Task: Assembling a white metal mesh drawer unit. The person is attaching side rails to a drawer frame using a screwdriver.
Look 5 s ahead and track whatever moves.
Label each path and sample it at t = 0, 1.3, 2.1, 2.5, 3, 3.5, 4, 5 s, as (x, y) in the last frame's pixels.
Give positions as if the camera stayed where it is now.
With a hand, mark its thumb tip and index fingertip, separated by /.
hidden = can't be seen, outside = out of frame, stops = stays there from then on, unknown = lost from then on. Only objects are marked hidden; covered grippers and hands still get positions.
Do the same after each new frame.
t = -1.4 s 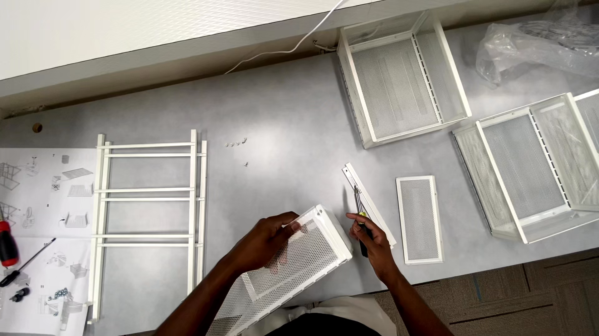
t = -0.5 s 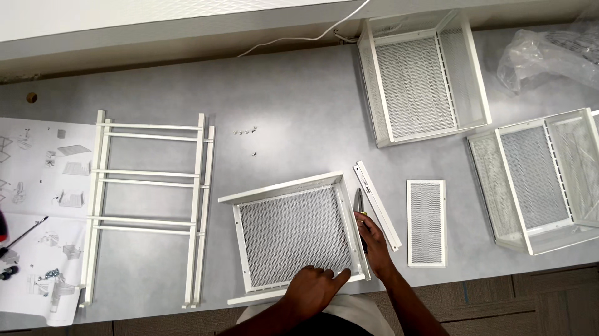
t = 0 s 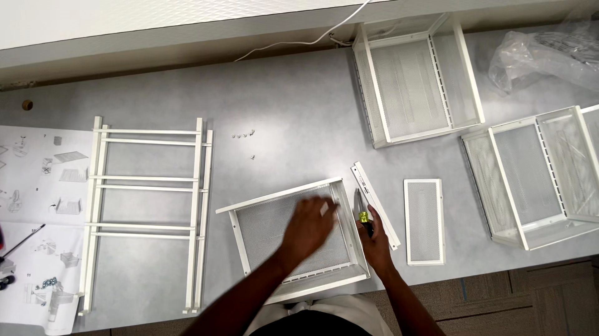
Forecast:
partly assembled white mesh drawer: (294, 240) (287, 254) (285, 256) (285, 258) (284, 257) stops
yellow and black screwdriver: (364, 217) (335, 218) (331, 217) stops
left hand: (338, 225)/(340, 212) (311, 196)/(318, 189) (309, 199)/(314, 195) (310, 204)/(314, 204) (305, 199)/(307, 203) (307, 198)/(310, 200) (306, 198)/(309, 203) (308, 202)/(306, 211)
right hand: (360, 225)/(368, 207) (336, 228)/(338, 216) (332, 226)/(334, 216) (333, 227)/(335, 221) (337, 229)/(339, 219) (336, 230)/(337, 218) (335, 228)/(336, 218) (331, 227)/(334, 218)

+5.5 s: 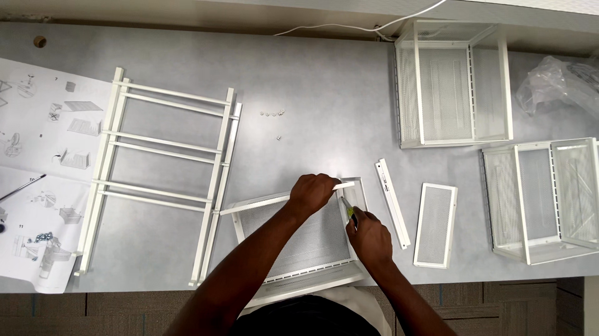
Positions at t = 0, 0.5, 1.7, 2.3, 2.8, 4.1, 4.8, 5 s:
left hand: (333, 187)/(333, 188) (331, 186)/(334, 183) (328, 186)/(329, 182) (325, 187)/(324, 191) stops

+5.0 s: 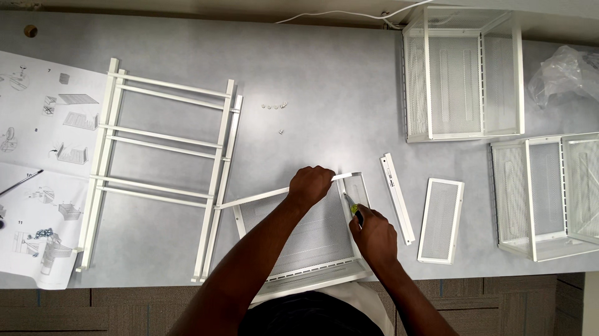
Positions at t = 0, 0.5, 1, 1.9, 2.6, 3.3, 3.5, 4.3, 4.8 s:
partly assembled white mesh drawer: (298, 237) (297, 238) (296, 237) (329, 209) (344, 239) (352, 268) (336, 260) (283, 229) (287, 240)
yellow and black screwdriver: (354, 209) (353, 210) (355, 212) (378, 227) (428, 259) (417, 258) (419, 280) (249, 273) (243, 276)
left hand: (326, 180)/(324, 186) (327, 180)/(325, 184) (329, 182)/(329, 177) (284, 166)/(285, 152) (276, 311)/(255, 244) (326, 330)/(327, 274) (308, 309)/(286, 237) (215, 248)/(222, 210) (224, 262)/(228, 224)
right hand: (357, 220)/(359, 209) (357, 221)/(359, 210) (357, 222)/(359, 210) (369, 243)/(377, 216) (397, 245)/(419, 252) (397, 250)/(410, 243) (400, 272)/(420, 263) (257, 292)/(247, 251) (247, 288)/(242, 256)

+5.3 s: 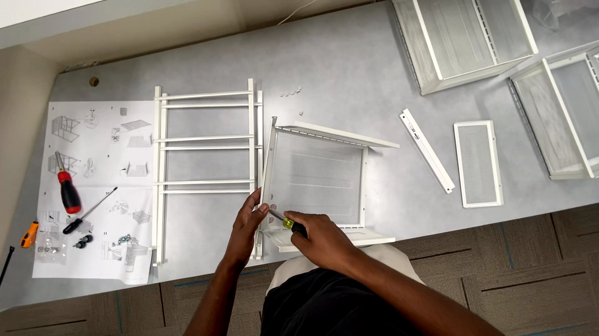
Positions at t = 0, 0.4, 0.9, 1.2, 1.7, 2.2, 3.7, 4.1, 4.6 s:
partly assembled white mesh drawer: (318, 185) (319, 187) (332, 199) (336, 202) (335, 203) stops
yellow and black screwdriver: (288, 223) (291, 224) (306, 238) (304, 239) (303, 241) (303, 242) (296, 243) (295, 242) (299, 245)
left hand: (264, 206)/(263, 190) (269, 208)/(269, 192) (276, 225)/(281, 214) (279, 228)/(283, 216) (279, 228)/(283, 217) (282, 231)/(286, 220) (281, 227)/(281, 221) stops
right hand: (294, 231)/(285, 209) (295, 232)/(286, 211) (311, 243)/(304, 226) (306, 245)/(303, 229) (305, 247)/(303, 231) (303, 247)/(302, 232) (299, 248)/(297, 242) (297, 248)/(296, 242) (302, 251)/(297, 240)

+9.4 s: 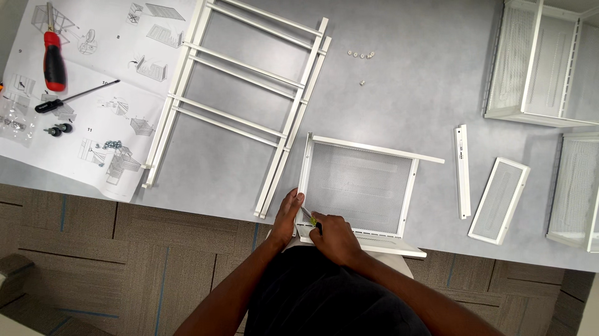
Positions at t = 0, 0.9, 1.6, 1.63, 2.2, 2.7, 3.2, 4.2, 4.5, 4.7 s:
partly assembled white mesh drawer: (359, 193) (360, 195) (358, 188) (358, 188) (366, 189) (371, 193) (382, 189) stops
yellow and black screwdriver: (314, 221) (311, 219) (330, 215) (332, 215) (352, 214) (356, 215) (361, 210) (385, 207) (380, 200) (364, 185)
left hand: (303, 194)/(300, 189) (307, 193)/(299, 188) (291, 202)/(299, 194) (293, 202)/(299, 195) (305, 208)/(308, 206) (307, 206)/(307, 206) (307, 188)/(309, 191) (350, 72)/(357, 70) (345, 81)/(339, 88) (328, 119)/(332, 119)
right hand: (317, 227)/(314, 213) (311, 224)/(309, 214) (336, 222)/(330, 204) (338, 222)/(332, 204) (359, 224)/(353, 207) (363, 223)/(357, 205) (365, 218)/(362, 202) (392, 217)/(388, 200) (386, 211)/(383, 192) (370, 195)/(366, 176)

